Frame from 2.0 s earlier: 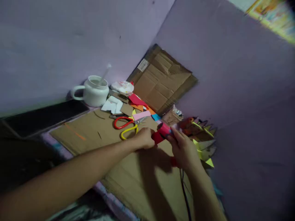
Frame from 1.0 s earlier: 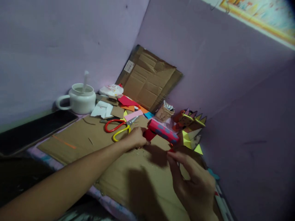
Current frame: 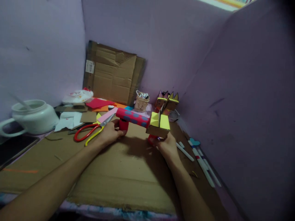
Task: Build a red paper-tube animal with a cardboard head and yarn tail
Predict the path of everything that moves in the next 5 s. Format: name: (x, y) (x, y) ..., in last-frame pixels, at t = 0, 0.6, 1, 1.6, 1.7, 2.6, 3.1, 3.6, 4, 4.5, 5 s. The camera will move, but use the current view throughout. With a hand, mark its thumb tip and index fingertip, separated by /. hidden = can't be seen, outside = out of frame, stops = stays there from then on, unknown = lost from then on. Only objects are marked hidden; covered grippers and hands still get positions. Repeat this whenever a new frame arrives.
red paper-tube animal with cardboard head: (143, 122) (143, 124) (142, 124) (140, 121) (127, 119) (130, 120) (126, 120) (144, 125) (144, 123) (144, 123) (146, 122)
right hand: (152, 138)/(154, 132) (150, 141)/(152, 139) (151, 144)/(152, 138) (132, 124)/(128, 108) (126, 124)/(124, 106) (134, 126)/(131, 115) (129, 129)/(124, 110) (151, 148)/(154, 143) (149, 140)/(152, 138) (148, 143)/(150, 140) (150, 138)/(151, 136)

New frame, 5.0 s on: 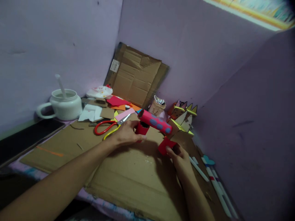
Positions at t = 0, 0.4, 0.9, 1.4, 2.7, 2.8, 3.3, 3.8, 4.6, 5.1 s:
red paper-tube animal with cardboard head: (165, 129) (169, 129) (171, 129) (160, 138) (155, 145) (154, 145) (163, 147) (166, 153) (164, 152) (168, 154)
plain red paper tube leg: (142, 128) (142, 129) (137, 123) (151, 114) (152, 129) (152, 129) (150, 118) (164, 123) (164, 126) (157, 128)
left hand: (145, 137)/(142, 131) (149, 133)/(142, 131) (146, 130)/(138, 126) (174, 107)/(156, 103) (157, 137)/(153, 131) (157, 137)/(154, 129) (158, 124)/(151, 115) (174, 127)/(166, 116) (172, 131)/(165, 122) (161, 132)/(160, 123)
right hand: (166, 146)/(166, 144) (169, 148)/(169, 145) (165, 149)/(164, 147) (146, 155)/(138, 155) (166, 144)/(169, 146) (173, 140)/(171, 135) (175, 136)/(171, 123) (176, 137)/(171, 124) (177, 134)/(166, 124) (179, 137)/(168, 126)

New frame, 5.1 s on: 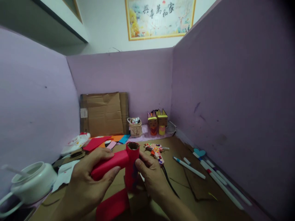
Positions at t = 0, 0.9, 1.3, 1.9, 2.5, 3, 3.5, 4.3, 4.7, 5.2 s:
red paper-tube animal with cardboard head: (131, 184) (134, 185) (136, 184) (138, 181) (131, 180) (134, 164) (131, 162) (110, 160) (109, 161) (113, 163)
plain red paper tube leg: (110, 165) (125, 154) (127, 151) (135, 147) (141, 149) (148, 134) (147, 136) (124, 134) (123, 136) (128, 138)
colorful patterned hot glue gun: (156, 151) (156, 151) (156, 151) (156, 151) (156, 151) (156, 151) (156, 151) (153, 149) (167, 140) (155, 151)
left hand: (115, 166)/(111, 158) (130, 155)/(124, 153) (132, 152)/(127, 150) (137, 147)/(132, 147) (149, 133)/(138, 121) (96, 129)/(104, 133) (121, 176)/(118, 158) (103, 170)/(101, 159) (102, 171)/(99, 160) (104, 172)/(101, 163)
right hand: (134, 160)/(128, 153) (143, 156)/(136, 148) (144, 154)/(139, 148) (149, 151)/(144, 147) (149, 151)/(147, 148) (155, 146)/(152, 145) (153, 148)/(151, 147) (152, 153)/(155, 157) (163, 151)/(161, 149) (154, 164)/(154, 159)

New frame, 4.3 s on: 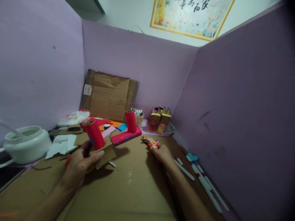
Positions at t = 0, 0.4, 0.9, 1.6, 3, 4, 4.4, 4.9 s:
red paper-tube animal with cardboard head: (112, 142) (111, 142) (115, 145) (117, 145) hidden (117, 148) (118, 151) (116, 153)
plain red paper tube leg: (131, 122) (129, 123) (134, 126) (136, 126) hidden (139, 130) (142, 134) (143, 139)
colorful patterned hot glue gun: (152, 143) (171, 138) (157, 145) (153, 148) (158, 146) (166, 151) stops
left hand: (105, 150)/(102, 139) (104, 150)/(101, 139) (106, 152)/(102, 142) (109, 156)/(103, 143) unknown
right hand: (150, 147)/(151, 150) (165, 147)/(162, 145) (155, 156)/(154, 152) (150, 158)/(149, 152) (155, 156)/(154, 149) (158, 138)/(161, 132) (140, 134)/(143, 119) (143, 141)/(141, 132)

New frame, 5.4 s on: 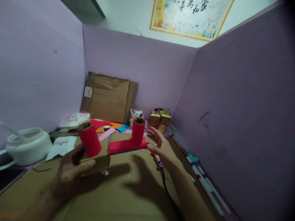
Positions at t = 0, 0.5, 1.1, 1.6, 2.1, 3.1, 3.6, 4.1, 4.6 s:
red paper-tube animal with cardboard head: (112, 149) (114, 149) (131, 144) (131, 147) (131, 148) (135, 146) (137, 147) (140, 145) (150, 125)
plain red paper tube leg: (138, 132) (138, 135) (120, 139) (128, 142) (129, 142) (133, 140) (134, 140) (137, 139) (137, 153)
left hand: (98, 158)/(98, 144) (98, 152)/(100, 140) (135, 150)/(135, 125) (135, 142)/(132, 141) (136, 140)/(132, 141) (139, 139)/(135, 140) (141, 139)/(137, 140) (144, 139)/(140, 138) (125, 128)/(130, 137)
right hand: (146, 145)/(149, 128) (140, 156)/(139, 143) (131, 158)/(137, 141) (128, 160)/(135, 141) (129, 161)/(136, 140) (132, 159)/(138, 141) (134, 157)/(140, 141) (137, 153)/(142, 139) (160, 151)/(159, 141)

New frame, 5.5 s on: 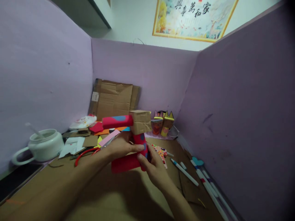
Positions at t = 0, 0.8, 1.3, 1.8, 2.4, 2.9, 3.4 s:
red paper-tube animal with cardboard head: (139, 135) (150, 136) (150, 139) (149, 140) (149, 140) (148, 140) (150, 134)
plain red paper tube leg: (125, 163) (130, 156) (130, 157) (131, 158) (132, 160) (132, 160) (135, 156)
left hand: (146, 147)/(144, 144) (135, 157)/(132, 149) (137, 158)/(133, 153) (138, 160)/(134, 155) (139, 162)/(135, 157) (138, 163)/(134, 158) (138, 162)/(136, 149)
right hand: (139, 154)/(138, 142) (151, 147)/(146, 142) (151, 151)/(147, 143) (152, 152)/(147, 143) stops

